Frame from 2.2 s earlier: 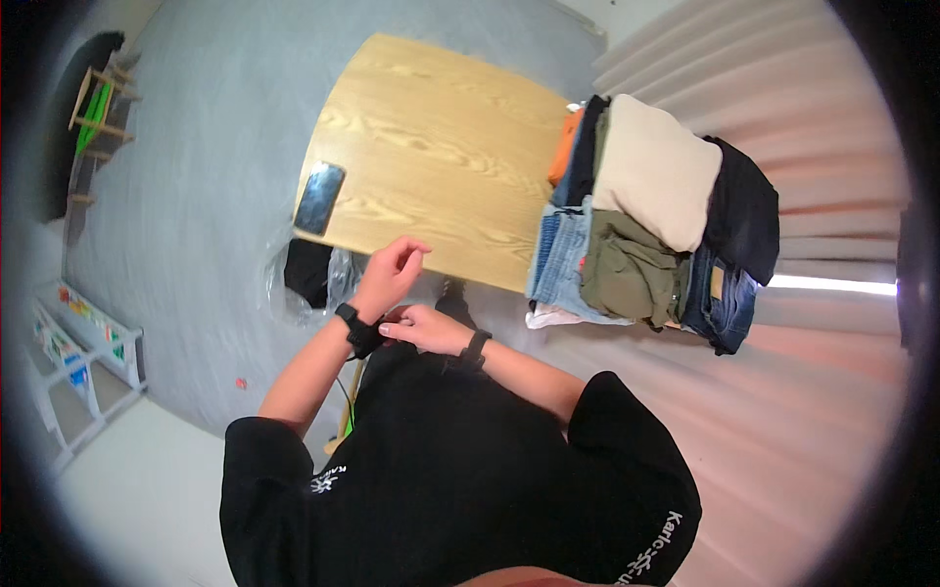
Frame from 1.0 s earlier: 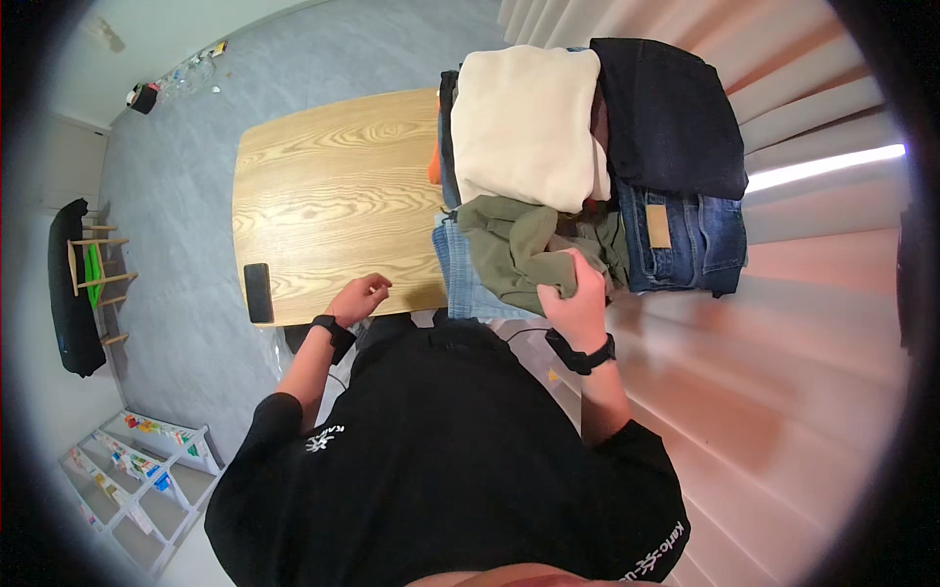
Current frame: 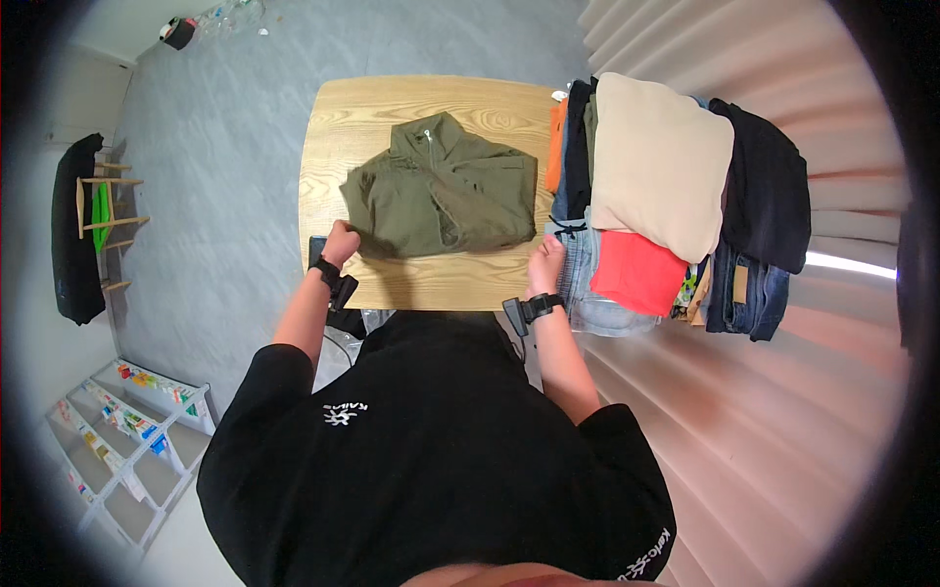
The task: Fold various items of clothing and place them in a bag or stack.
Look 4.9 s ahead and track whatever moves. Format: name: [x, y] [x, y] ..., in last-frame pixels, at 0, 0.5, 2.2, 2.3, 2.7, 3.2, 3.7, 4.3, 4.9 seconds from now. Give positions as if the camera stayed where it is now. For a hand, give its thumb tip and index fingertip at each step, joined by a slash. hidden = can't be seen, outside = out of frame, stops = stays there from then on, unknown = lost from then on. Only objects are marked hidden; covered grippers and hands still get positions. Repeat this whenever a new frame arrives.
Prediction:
olive green jacket: [444, 194] [436, 192] [435, 214] stops
left hand: [358, 238]/[356, 220] [368, 199]/[351, 190] [382, 278]/[382, 262] [385, 271]/[383, 249] [406, 282]/[392, 215] unknown
right hand: [534, 247]/[547, 232] [447, 234]/[486, 181] [497, 280]/[496, 262] [496, 272]/[496, 250] [479, 268]/[511, 211] unknown

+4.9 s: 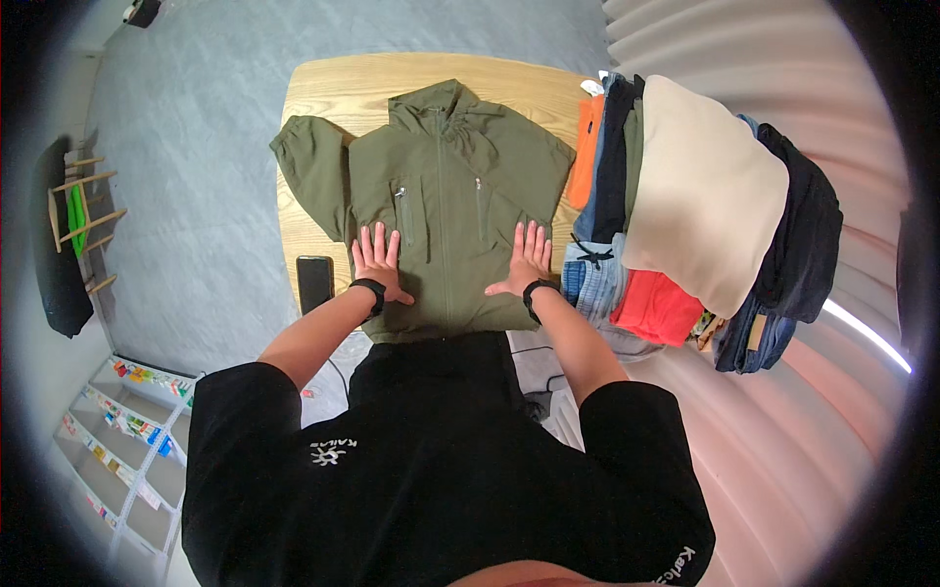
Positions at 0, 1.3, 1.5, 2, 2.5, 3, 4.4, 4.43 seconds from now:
right hand: [491, 292]/[526, 224] [465, 217]/[468, 195] [464, 179]/[469, 157] [586, 179]/[617, 171] [603, 184]/[609, 177] [617, 199]/[640, 183] [491, 187]/[498, 182] [475, 196]/[481, 187]

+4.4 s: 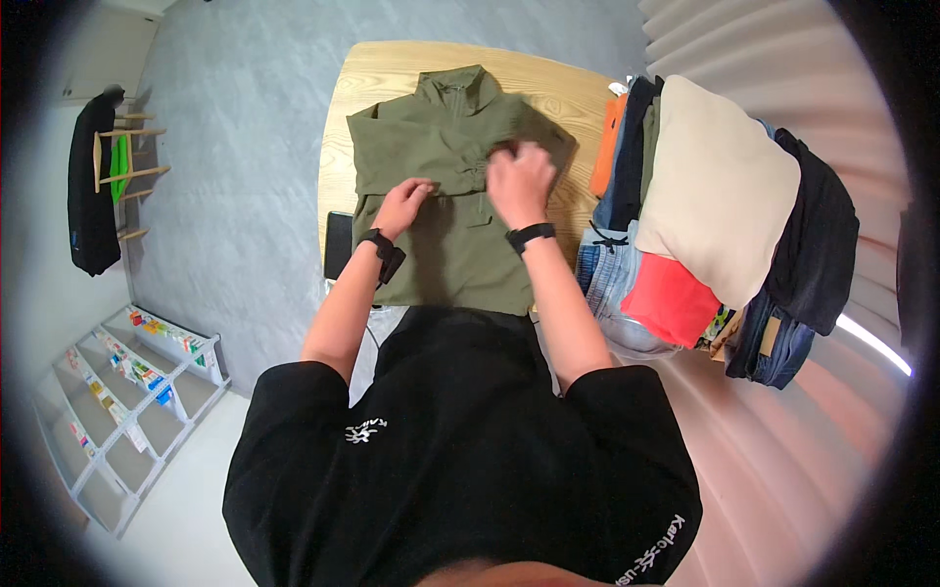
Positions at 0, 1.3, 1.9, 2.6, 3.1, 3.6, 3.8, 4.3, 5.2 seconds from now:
olive green jacket: [452, 191] [446, 192] [449, 199] [439, 198] [444, 246] [447, 215] [447, 214] [456, 204] [470, 207]
left hand: [426, 196]/[429, 182] [388, 212]/[382, 199] [362, 294]/[352, 285] [357, 275]/[364, 272] [353, 298]/[354, 294] [353, 167]/[350, 166] [361, 181]/[346, 172] [356, 171]/[359, 163] [388, 208]/[380, 193]
right hand: [497, 168]/[504, 161] [525, 227]/[533, 196] [517, 308]/[538, 292] [537, 300]/[534, 284] [546, 344]/[552, 335] [570, 192]/[573, 192] [531, 220]/[552, 207] [554, 218]/[559, 220] [534, 251]/[535, 244]

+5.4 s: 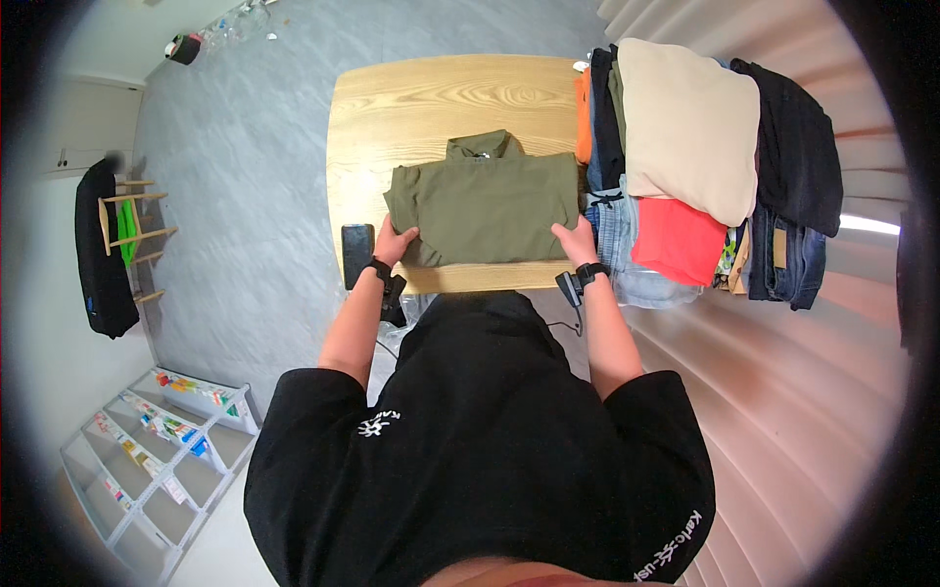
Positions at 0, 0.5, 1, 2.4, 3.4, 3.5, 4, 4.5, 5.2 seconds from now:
olive green jacket: [485, 205] [452, 203] [462, 199] [473, 217] [479, 257] [478, 258] [481, 236] [491, 236] [467, 238]
left hand: [417, 229]/[406, 212] [423, 227]/[421, 211] [410, 235]/[432, 233] [411, 290]/[399, 279] [383, 288]/[380, 276] [364, 257]/[358, 244] [410, 246]/[406, 241] [424, 241]/[420, 232] [406, 238]/[432, 233]
right hand: [553, 226]/[554, 214] [461, 260]/[457, 242] [459, 258]/[451, 230] [550, 248]/[572, 226] [570, 249]/[569, 235] [571, 220]/[575, 204] [534, 222]/[556, 206] [526, 222]/[536, 207] [462, 275]/[447, 237]

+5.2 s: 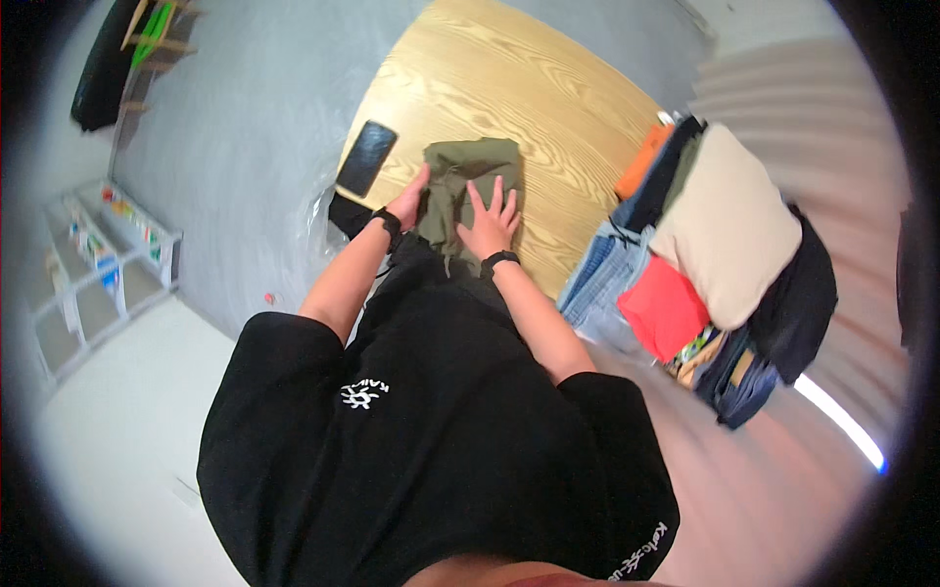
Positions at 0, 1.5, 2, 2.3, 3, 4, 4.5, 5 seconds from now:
olive green jacket: [470, 198] [358, 242] [363, 223] stops
coral red pants: [664, 308] [664, 308] [664, 308] [664, 308] [668, 308] [616, 179] [515, 132] [537, 142]
left hand: [427, 164]/[451, 174] [306, 253]/[300, 244] [348, 307]/[351, 303] [358, 246]/[362, 245] [520, 229]/[521, 227] [546, 185]/[570, 153] [450, 162]/[444, 149] [509, 221]/[514, 212]
right hand: [458, 229]/[465, 186] [350, 240]/[367, 227] [434, 262]/[437, 256] [464, 259]/[466, 254] [647, 322]/[664, 309] [716, 250]/[716, 199] [523, 193]/[537, 181] [515, 180]/[526, 177]

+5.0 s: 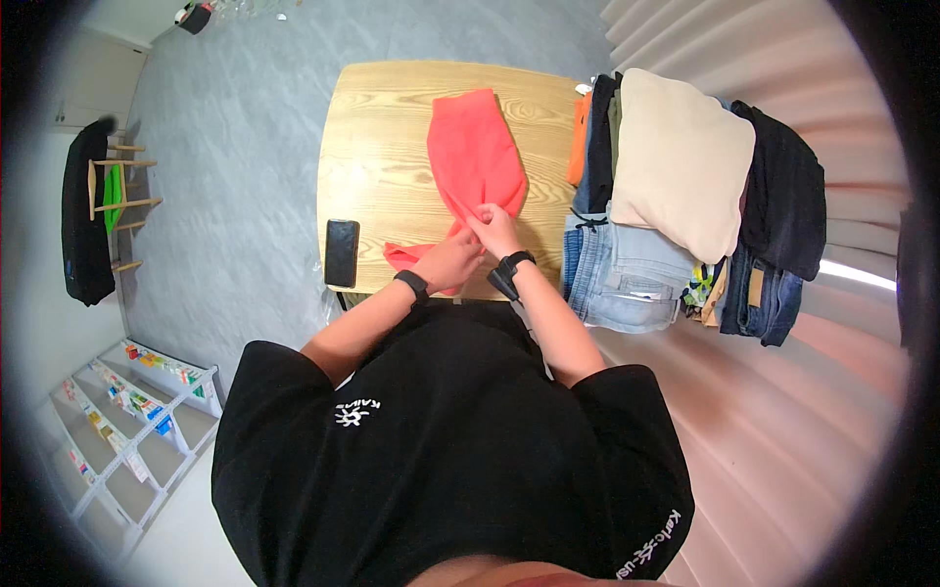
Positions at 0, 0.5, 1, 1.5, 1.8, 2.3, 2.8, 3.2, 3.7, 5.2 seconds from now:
coral red pants: [473, 176] [458, 186] [451, 196] [436, 200] [442, 205] [449, 201] [377, 147] [456, 200] [446, 199] [459, 235]
left hand: [478, 258]/[479, 248] [352, 201]/[361, 187] [366, 223]/[368, 208] [417, 283]/[426, 266] [399, 275]/[398, 267] [279, 178]/[279, 171] [93, 224]/[83, 215] [307, 270]/[310, 260] [375, 241]/[381, 242] [379, 179]/[374, 159]
right hand: [471, 218]/[480, 209] [545, 239]/[541, 235] [519, 212]/[526, 197] [510, 197]/[534, 174] [524, 211]/[537, 207] [560, 165]/[555, 174] [694, 125]/[668, 98] [545, 222]/[552, 233] [490, 193]/[485, 182] [592, 207]/[597, 175]

